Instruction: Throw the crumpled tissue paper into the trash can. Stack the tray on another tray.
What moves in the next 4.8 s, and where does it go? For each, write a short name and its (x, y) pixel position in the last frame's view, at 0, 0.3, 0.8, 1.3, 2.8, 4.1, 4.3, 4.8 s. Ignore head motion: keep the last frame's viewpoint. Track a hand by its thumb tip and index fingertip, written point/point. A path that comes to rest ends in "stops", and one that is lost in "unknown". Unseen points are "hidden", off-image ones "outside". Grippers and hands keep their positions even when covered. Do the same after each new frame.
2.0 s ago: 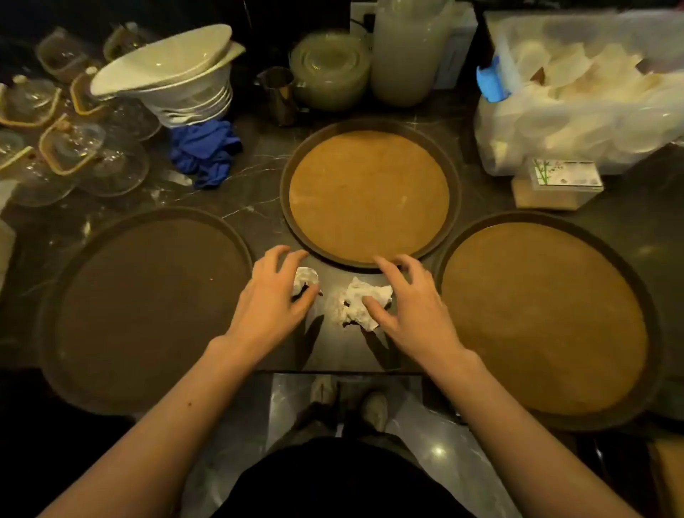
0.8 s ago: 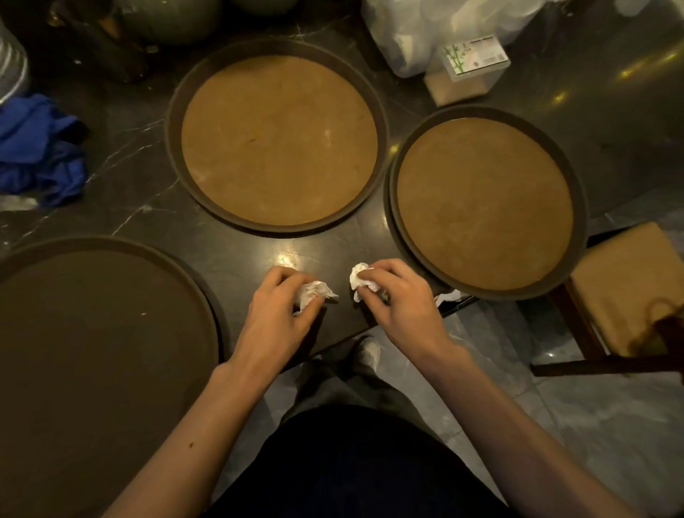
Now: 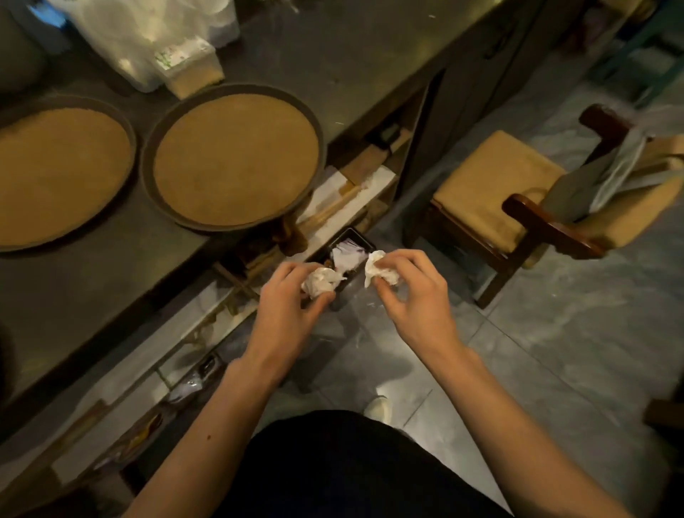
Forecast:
small crumpled white tissue: (322, 281) (366, 286) (355, 241) (367, 237) (337, 267) hidden hidden hidden
crumpled white tissue: (378, 269) (423, 272) (406, 236) (404, 228) (355, 256) hidden hidden hidden
left hand: (331, 290)/(323, 262) (378, 296)/(374, 266) (368, 249)/(360, 229) (379, 239)/(368, 229) (341, 268)/(329, 267) (370, 270)/(358, 266) (349, 275)/(331, 267) (259, 209)/(227, 207)
right hand: (378, 281)/(378, 266) (424, 282)/(424, 267) (404, 241)/(404, 230) (403, 228)/(402, 222) (357, 259)/(355, 247) (395, 253)/(382, 234) (375, 248)/(362, 222) (310, 156)/(299, 121)

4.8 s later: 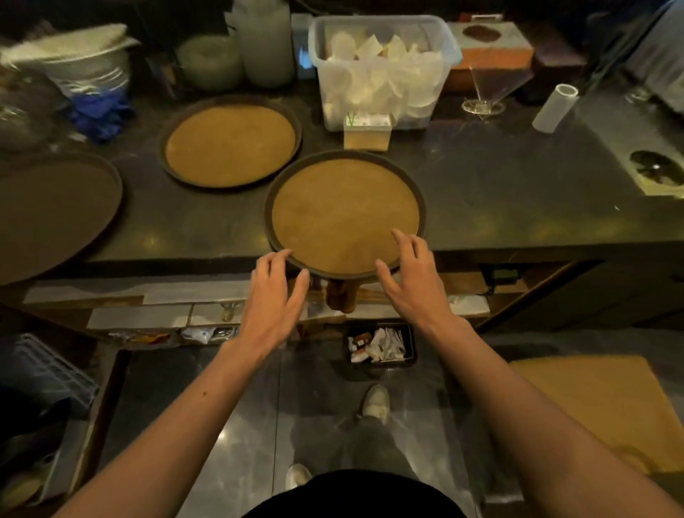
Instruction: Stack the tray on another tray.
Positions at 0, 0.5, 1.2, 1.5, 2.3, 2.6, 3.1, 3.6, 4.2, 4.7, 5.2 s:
round tray with tan liner: (345, 214) (348, 215) (341, 229) (336, 219) (181, 202) (175, 191) (222, 169) (229, 148) (232, 148) (227, 139) (225, 134)
left hand: (305, 271)/(290, 251) (305, 216)/(281, 206) (285, 207)/(255, 206) (271, 204)/(236, 203) (89, 186)/(53, 182) (91, 177)/(56, 173) (153, 153)/(121, 151) (170, 135)/(146, 132) (180, 142)/(161, 140) (178, 141)/(151, 129) (129, 157)/(120, 152)
right hand: (380, 260)/(396, 228) (407, 209)/(424, 186) (400, 205)/(424, 201) (396, 190)/(421, 183) (240, 172)/(272, 163) (232, 161)/(264, 153) (272, 142)/(300, 137) (279, 129)/(303, 125) (282, 130)/(301, 125) (274, 135)/(296, 119) (213, 148)/(219, 131)

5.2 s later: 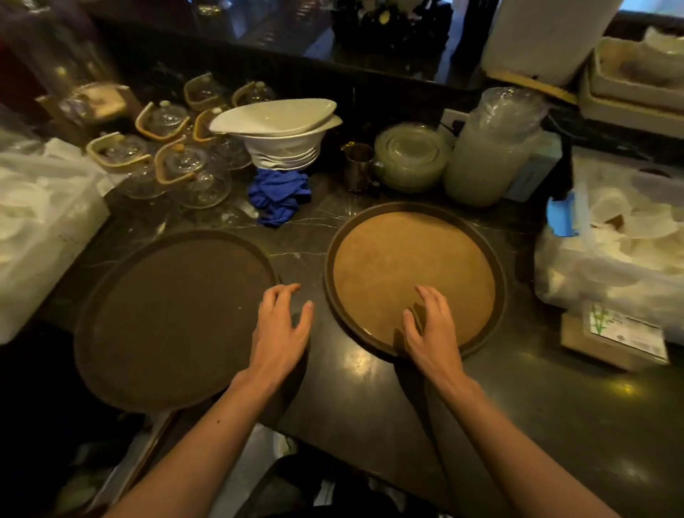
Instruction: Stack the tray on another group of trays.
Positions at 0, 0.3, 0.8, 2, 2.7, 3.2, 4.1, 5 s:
dark brown round tray: (176, 318) (176, 318) (176, 318) (194, 327) (325, 320) (409, 299) (410, 287) (412, 284)
left hand: (310, 302)/(300, 284) (216, 323)/(209, 304) (77, 346)/(65, 326) (105, 321)/(70, 310) (256, 292)/(226, 266) (349, 269)/(312, 246) (362, 265)/(333, 243) (362, 264)/(328, 243)
right hand: (405, 312)/(416, 286) (304, 317)/(315, 286) (203, 321)/(228, 281) (249, 309)/(296, 290) (402, 327)/(453, 323) (481, 303)/(522, 299) (479, 289)/(514, 287) (479, 290)/(516, 286)

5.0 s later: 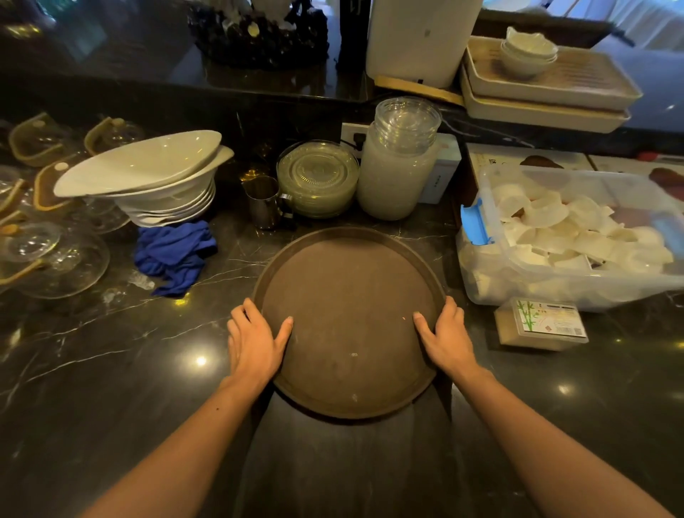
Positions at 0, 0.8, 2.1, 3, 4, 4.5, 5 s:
dark brown round tray: (349, 321) (349, 322) (318, 325) outside hidden hidden hidden
left hand: (290, 319)/(245, 303) (294, 316)/(248, 302) (220, 310)/(177, 299) outside unknown
right hand: (416, 314)/(448, 298) (410, 316)/(447, 310) (419, 305)/(455, 299) (131, 487)/(184, 408) unknown

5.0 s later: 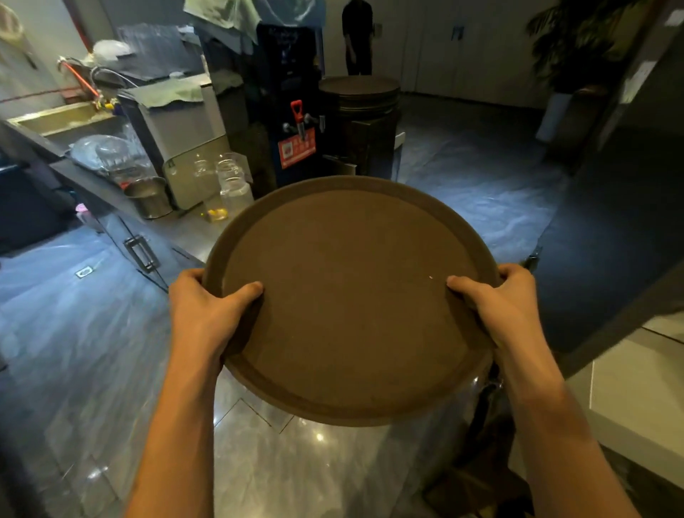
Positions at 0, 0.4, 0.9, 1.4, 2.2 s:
dark brown round tray: (352, 300) (351, 201) (377, 131) (389, 87) (363, 81)
left hand: (259, 279)/(227, 273) (297, 178)/(273, 176) (330, 113)/(319, 118) (356, 82)/(344, 83) (341, 86)/(331, 81)
right hand: (445, 271)/(477, 264) (421, 187)/(445, 187) (425, 116)/(438, 123) (429, 79)/(429, 87) (395, 74)/(397, 74)

